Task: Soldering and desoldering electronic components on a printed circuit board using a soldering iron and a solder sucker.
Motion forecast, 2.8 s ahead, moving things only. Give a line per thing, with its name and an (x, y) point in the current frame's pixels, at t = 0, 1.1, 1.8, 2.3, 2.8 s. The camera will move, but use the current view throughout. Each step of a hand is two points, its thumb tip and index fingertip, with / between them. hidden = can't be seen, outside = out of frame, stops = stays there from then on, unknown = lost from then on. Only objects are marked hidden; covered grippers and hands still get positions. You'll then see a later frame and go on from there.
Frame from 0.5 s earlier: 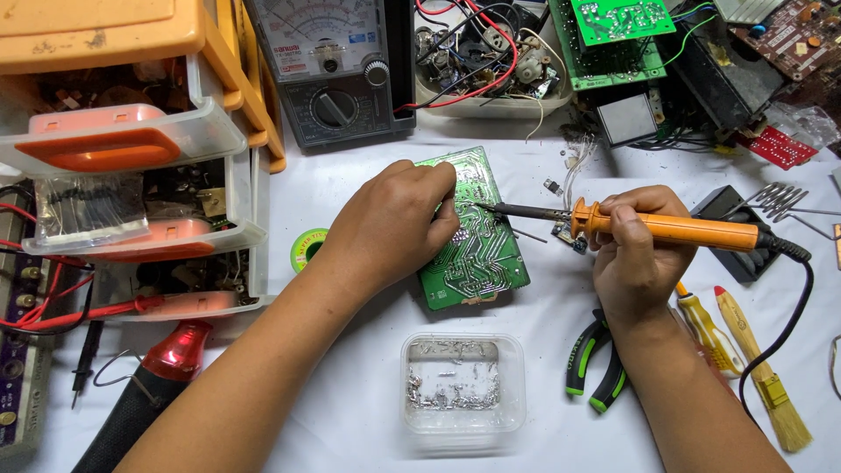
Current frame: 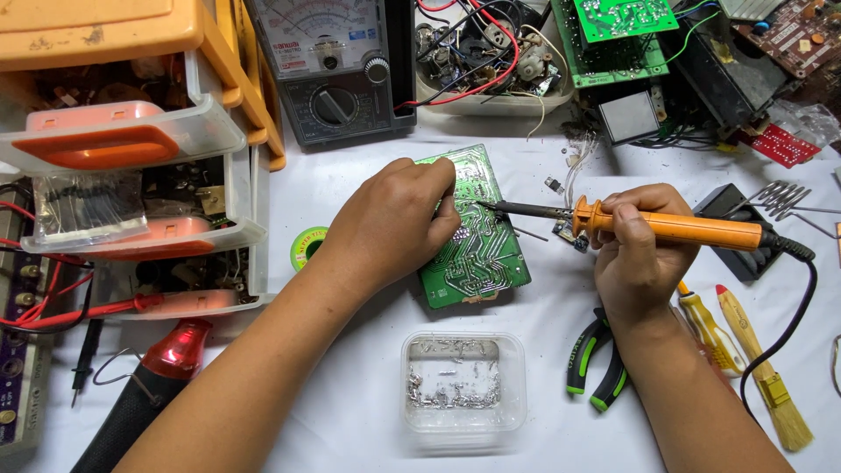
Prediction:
orange-handled soldering iron: (633, 223) (636, 222) (697, 213) outside outside
left hand: (443, 204)/(432, 203) (444, 203)/(433, 198) (445, 194)/(436, 189) (446, 185)/(447, 180) (422, 162)/(421, 168)
right hand: (624, 211)/(613, 213) (630, 208)/(620, 212) (704, 197)/(693, 203) unknown

